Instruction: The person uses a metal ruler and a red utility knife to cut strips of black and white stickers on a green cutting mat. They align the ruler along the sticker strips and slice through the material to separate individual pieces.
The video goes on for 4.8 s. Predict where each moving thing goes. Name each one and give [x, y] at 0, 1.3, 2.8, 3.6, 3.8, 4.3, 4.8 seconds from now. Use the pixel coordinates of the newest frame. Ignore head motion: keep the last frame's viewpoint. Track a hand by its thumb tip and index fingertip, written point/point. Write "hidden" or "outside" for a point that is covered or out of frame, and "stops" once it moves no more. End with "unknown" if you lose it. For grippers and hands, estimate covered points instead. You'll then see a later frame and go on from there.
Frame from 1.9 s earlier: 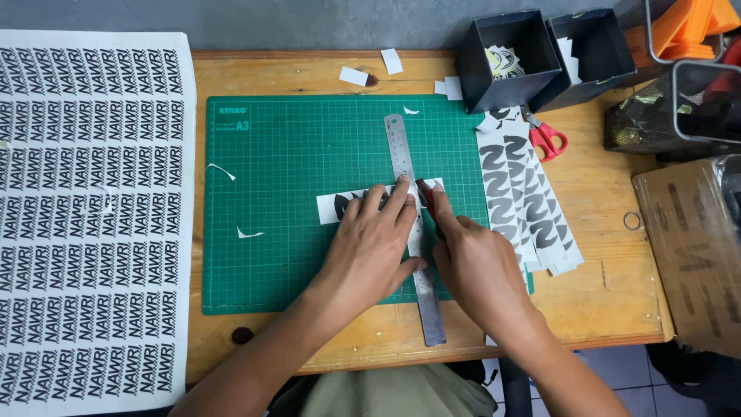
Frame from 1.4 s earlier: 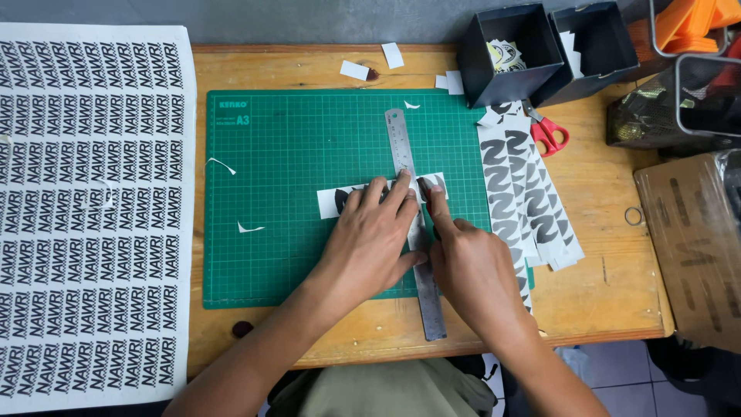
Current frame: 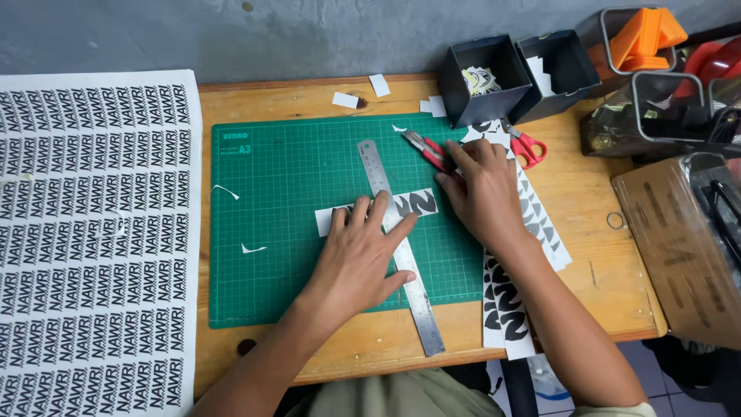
short black and white sticker strip: [366, 214] [364, 219] [364, 217] [364, 217] [364, 217] [383, 216] [387, 215]
square N sticker: [423, 203] [417, 201] [417, 207] [504, 117] [557, 97] [539, 73] [539, 73]
left hand: [407, 277]/[409, 217] [412, 275]/[412, 216] [396, 193]/[405, 211] [386, 204]/[372, 207] [353, 210]/[345, 149] [372, 211]/[357, 154] [405, 243]/[413, 192]
right hand: [443, 177]/[447, 144] [431, 206]/[407, 177] [433, 208]/[435, 151] [525, 126]/[526, 118] [579, 106]/[580, 100] [495, 141]/[496, 139] [455, 180]/[467, 162]

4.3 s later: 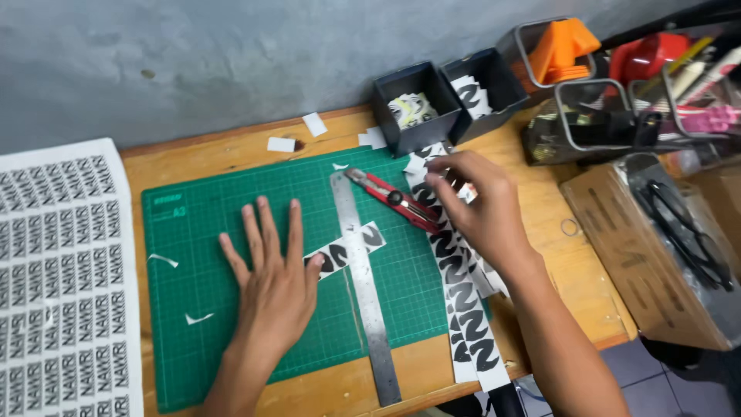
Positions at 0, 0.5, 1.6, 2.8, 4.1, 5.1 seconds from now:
red utility knife: [395, 199] [395, 191] [397, 191] [398, 195] [383, 215] [383, 214]
left hand: [320, 258]/[294, 204] [359, 286]/[357, 234] [375, 297]/[345, 236] [380, 295]/[346, 238] [382, 299]/[350, 240] [384, 299]/[351, 244]
right hand: [428, 175]/[429, 173] [402, 212]/[411, 192] [389, 221]/[377, 209] [390, 221]/[376, 209] [384, 234]/[381, 201] [381, 232]/[378, 200]

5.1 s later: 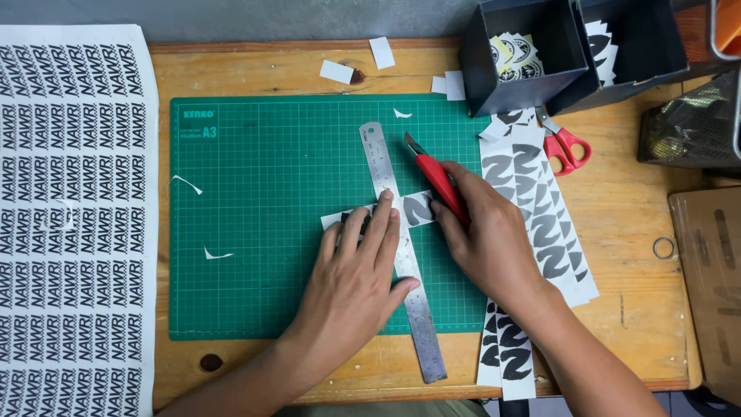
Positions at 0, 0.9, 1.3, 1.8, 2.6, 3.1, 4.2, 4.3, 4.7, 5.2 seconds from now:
red utility knife: [440, 183] [440, 184] [440, 184] [461, 176] [494, 163] [494, 164] [440, 216] [430, 229] [415, 234] [413, 232]
right hand: [436, 206]/[441, 167] [436, 206]/[441, 165] [435, 206]/[440, 165] [444, 194]/[453, 156] [485, 173]/[469, 142] [483, 173]/[468, 142] [440, 243]/[439, 182] [433, 254]/[431, 193] [420, 263]/[416, 202] [430, 272]/[415, 208]

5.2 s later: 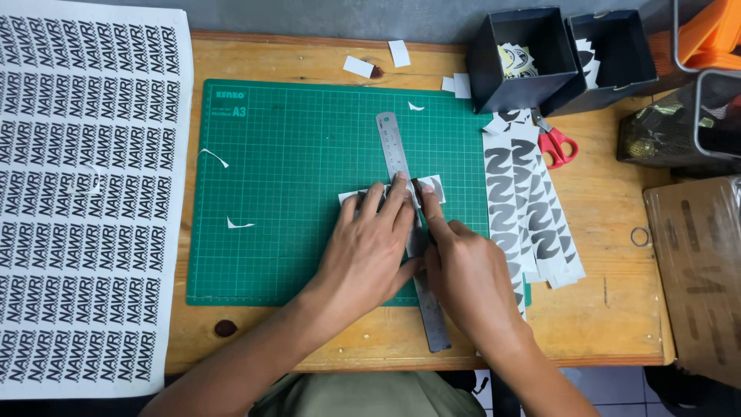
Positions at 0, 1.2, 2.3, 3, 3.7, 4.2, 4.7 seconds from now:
red utility knife: [426, 210] [434, 205] [450, 142] [457, 152] stops
left hand: [422, 267]/[406, 201] [423, 263]/[406, 199] [419, 273]/[400, 207] [423, 266]/[408, 203] [424, 264]/[409, 201] [425, 263]/[408, 190] [432, 220]/[415, 158]
right hand: [439, 250]/[427, 191] [442, 242]/[435, 188] [453, 168]/[461, 137] [436, 200]/[424, 157] [440, 186]/[435, 132] [441, 182]/[460, 113] [452, 175]/[476, 114]

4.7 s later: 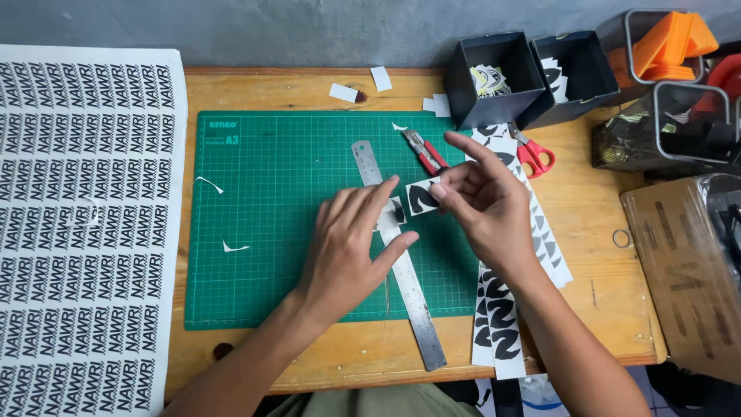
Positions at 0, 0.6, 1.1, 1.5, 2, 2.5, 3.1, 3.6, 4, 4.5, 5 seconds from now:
metal ruler: [398, 255] [398, 255] [398, 255] [398, 255] [398, 255] [398, 244] [403, 254] [398, 253] [405, 249] [409, 249] [405, 231]
red utility knife: [434, 160] [434, 160] [434, 160] [434, 160] [434, 160] [434, 160] [444, 171] [440, 172] [441, 174] [418, 183] [404, 180]
short black and white sticker strip: [377, 217] [377, 217] [377, 217] [377, 217] [377, 217] [377, 217] [374, 214] [369, 216] [360, 215] [372, 215] [364, 206]
square N sticker: [424, 196] [403, 203] [403, 200] [403, 199] [438, 157] [570, 77] [551, 75] stops
left hand: [416, 234]/[396, 177] [392, 219]/[387, 178] [396, 224]/[391, 179] [392, 221]/[387, 180] [392, 225]/[394, 186] [394, 253]/[393, 220] [397, 254]/[398, 218] [396, 269]/[387, 212] [335, 236]/[381, 172] [389, 219]/[371, 162] [381, 201]/[367, 158]
right hand: [433, 190]/[450, 133] [408, 226]/[413, 166] [412, 217]/[412, 172] [416, 214]/[416, 169] [443, 177]/[460, 134] [569, 96]/[598, 75] [450, 182]/[472, 177] [449, 201]/[453, 178] [437, 190]/[446, 165] [412, 215]/[421, 180] [405, 199]/[407, 166]

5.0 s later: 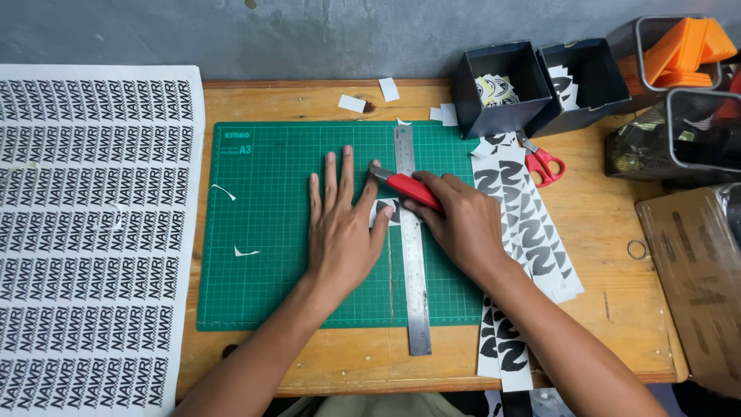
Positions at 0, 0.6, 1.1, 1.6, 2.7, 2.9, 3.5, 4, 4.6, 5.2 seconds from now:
red utility knife: [412, 189] [411, 192] [418, 173] [425, 181] [428, 189] [427, 189] [429, 188] [429, 188] [475, 160] [451, 171]
short black and white sticker strip: [373, 214] [389, 205] [394, 198] [398, 192] stops
left hand: [389, 210]/[375, 168] [405, 242]/[395, 191] [415, 242]/[408, 181] [403, 248]/[399, 180] [414, 250]/[403, 182] [415, 250]/[400, 184] [412, 249]/[403, 180] stops
right hand: [413, 208]/[415, 176] [427, 213]/[418, 182] [431, 196]/[425, 168] [434, 197]/[427, 166] [439, 200]/[432, 167] [440, 200]/[433, 170] [438, 196]/[427, 164] [437, 196]/[425, 165] [457, 169]/[454, 148] [437, 185]/[427, 170]

